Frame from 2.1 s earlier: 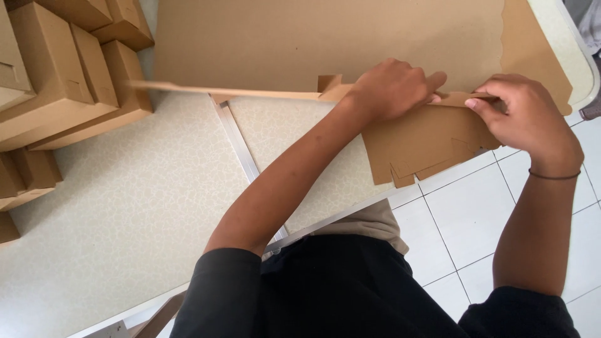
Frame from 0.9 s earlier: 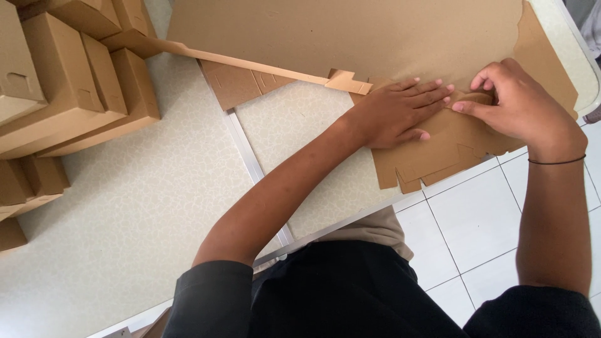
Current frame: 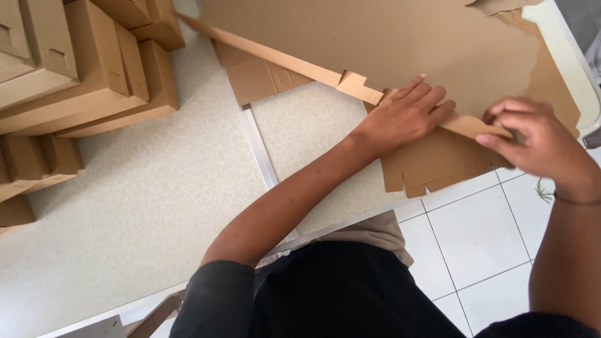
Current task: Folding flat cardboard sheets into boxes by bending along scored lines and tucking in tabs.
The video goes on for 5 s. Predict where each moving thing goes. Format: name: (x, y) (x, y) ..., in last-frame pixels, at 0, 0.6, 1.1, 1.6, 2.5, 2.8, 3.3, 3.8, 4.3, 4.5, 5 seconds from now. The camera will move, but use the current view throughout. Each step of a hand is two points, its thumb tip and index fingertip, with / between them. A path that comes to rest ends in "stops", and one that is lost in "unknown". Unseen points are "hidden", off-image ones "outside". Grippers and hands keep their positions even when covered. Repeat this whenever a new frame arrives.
scalloped cardboard box blank: (366, 42) (340, 51) (338, 60) (332, 67) (326, 72) (325, 71) (330, 72) (332, 69) (329, 70) (330, 73) (332, 75)
left hand: (424, 105)/(445, 103) (258, 117)/(288, 115) (305, 207)/(284, 200) (299, 212)/(282, 193) (302, 220)/(307, 213) (308, 211)/(286, 193) (280, 209)/(271, 174) (302, 202)/(298, 163) (316, 204)/(295, 164) (316, 204)/(296, 164) (318, 205)/(307, 165)
right hand: (476, 140)/(498, 140) (359, 170)/(351, 183) (339, 194)/(341, 181) (327, 196)/(332, 184) (332, 198)/(328, 179) (391, 203)/(398, 141) (397, 197)/(428, 164) (400, 192)/(428, 168) (404, 189)/(411, 175) (407, 190)/(412, 180) (408, 193)/(415, 186)

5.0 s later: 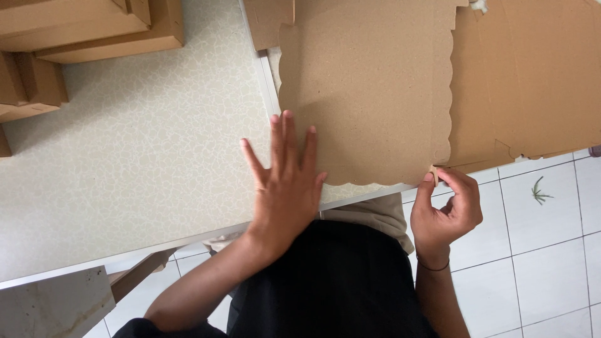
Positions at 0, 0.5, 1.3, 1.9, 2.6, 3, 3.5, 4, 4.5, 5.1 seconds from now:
scalloped cardboard box blank: (371, 28) (359, 36) outside outside outside outside outside outside (389, 1) outside
left hand: (330, 178)/(325, 131) (404, 186)/(407, 177) (271, 111)/(272, 122) (263, 110)/(266, 119) (270, 108)/(269, 112) (263, 107)/(270, 103) (255, 106)/(261, 101) (256, 111)/(258, 112) (258, 119)/(257, 106) (267, 117)/(266, 86)
right hand: (428, 176)/(439, 170) (397, 212)/(416, 197) (304, 113)/(309, 112) (302, 130)/(302, 114) (302, 129)/(306, 115) (295, 125)/(294, 110) (287, 125)/(286, 107) (285, 131)/(284, 109) (288, 137)/(281, 114) (304, 132)/(287, 94)

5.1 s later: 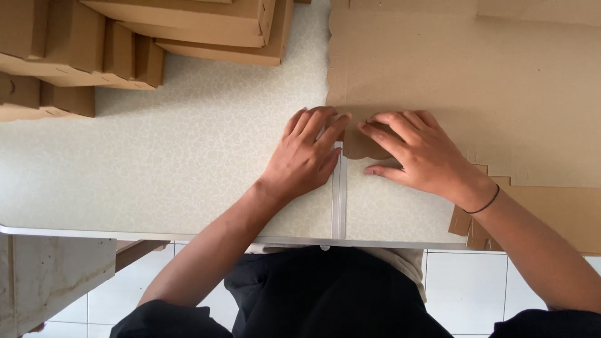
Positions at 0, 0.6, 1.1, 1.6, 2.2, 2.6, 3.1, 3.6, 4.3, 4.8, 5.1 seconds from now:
scalloped cardboard box blank: (490, 84) (491, 93) (487, 92) (488, 85) (492, 81) (498, 78) (499, 78) (501, 79) (498, 76) (498, 75) (502, 71)
left hand: (334, 147)/(345, 121) (351, 143)/(358, 147) (355, 134)/(361, 138) (389, 122)/(386, 124) (367, 123)/(385, 126) (394, 133)/(431, 111) (413, 136)/(430, 94) (409, 115)/(427, 89) (399, 100)/(423, 81) (361, 107)/(357, 102) (358, 101)/(354, 97)
right hand: (365, 171)/(360, 133) (380, 145)/(380, 146) (407, 142)/(411, 140) (424, 132)/(427, 133) (436, 138)/(443, 139) (434, 133)/(448, 122) (435, 132)/(444, 118) (433, 131)/(443, 116) (430, 128)/(452, 113) (426, 132)/(429, 116) (392, 117)/(397, 104)

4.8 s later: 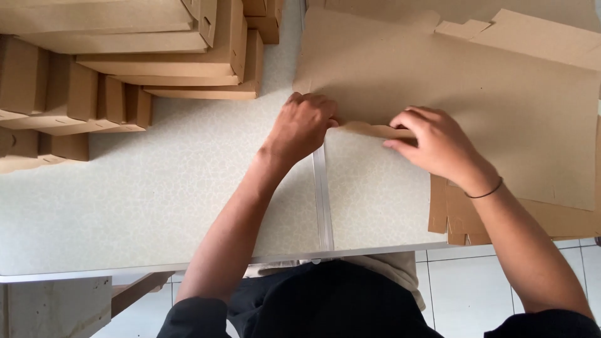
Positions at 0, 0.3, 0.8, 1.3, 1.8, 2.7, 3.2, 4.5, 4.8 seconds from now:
scalloped cardboard box blank: (443, 86) (446, 82) (434, 65) (437, 70) (447, 61) (448, 76) stops
left hand: (333, 126)/(328, 121) (330, 120)/(325, 118) (331, 118)/(324, 107) (332, 102)/(328, 115) (336, 116)/(328, 128) (321, 110)/(324, 123) (319, 114)/(324, 115) (326, 100)/(330, 103) (334, 96)/(329, 101)
right hand: (393, 141)/(393, 127) (360, 131)/(364, 120) (359, 127)/(373, 106) (392, 110)/(396, 114) (408, 115)/(405, 130) (379, 123)/(377, 115) (376, 123)/(373, 114) (358, 122)/(361, 97) (360, 103)/(364, 97)

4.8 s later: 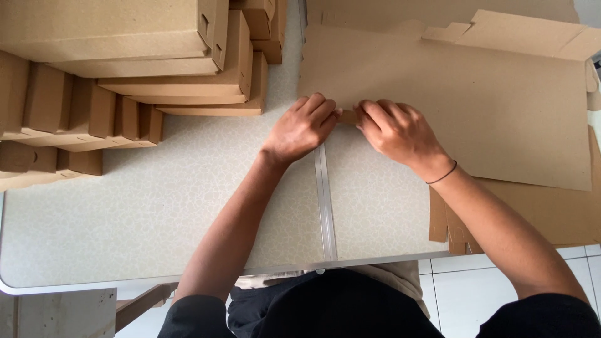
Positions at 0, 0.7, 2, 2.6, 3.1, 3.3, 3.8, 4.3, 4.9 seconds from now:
scalloped cardboard box blank: (439, 92) (467, 68) (446, 54) (431, 68) (452, 73) (474, 70) (432, 125) (427, 116) (422, 120)
left hand: (335, 111)/(330, 116) (320, 37)/(339, 60) (355, 31)/(335, 66) (335, 61)/(350, 88) (402, 51)/(406, 65) (421, 45)/(426, 52) (371, 151)/(380, 145) (368, 155)/(374, 151) (395, 166)/(396, 159)
right hand: (359, 117)/(363, 112) (374, 41)/(386, 41) (383, 41)/(394, 53) (432, 45)/(435, 71) (462, 66)/(479, 51) (533, 45)/(541, 55) (437, 176)/(428, 181) (423, 174)/(422, 176) (415, 171)/(425, 157)

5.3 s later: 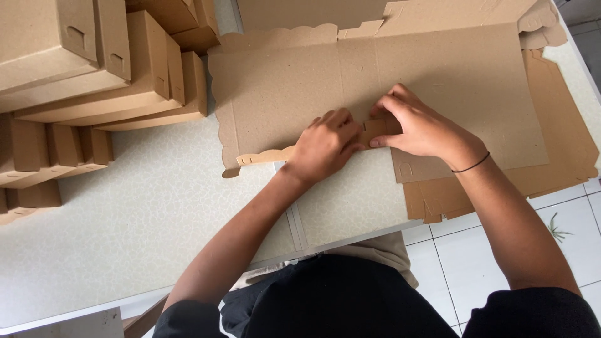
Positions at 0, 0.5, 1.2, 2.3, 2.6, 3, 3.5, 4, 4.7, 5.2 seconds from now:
left hand: (360, 145)/(355, 136) (361, 147)/(353, 144) (362, 132)/(382, 141) (398, 135)/(409, 125) (430, 144)/(458, 119) (451, 177)/(460, 131) (455, 181)/(469, 136) stops
right hand: (373, 147)/(380, 116) (378, 150)/(384, 113) (463, 166)/(450, 142) (464, 154)/(472, 149) (464, 150)/(473, 124) (462, 151)/(483, 113) (467, 157)/(473, 107) (508, 208)/(505, 159) (521, 147)/(532, 118) (468, 178)/(500, 139)

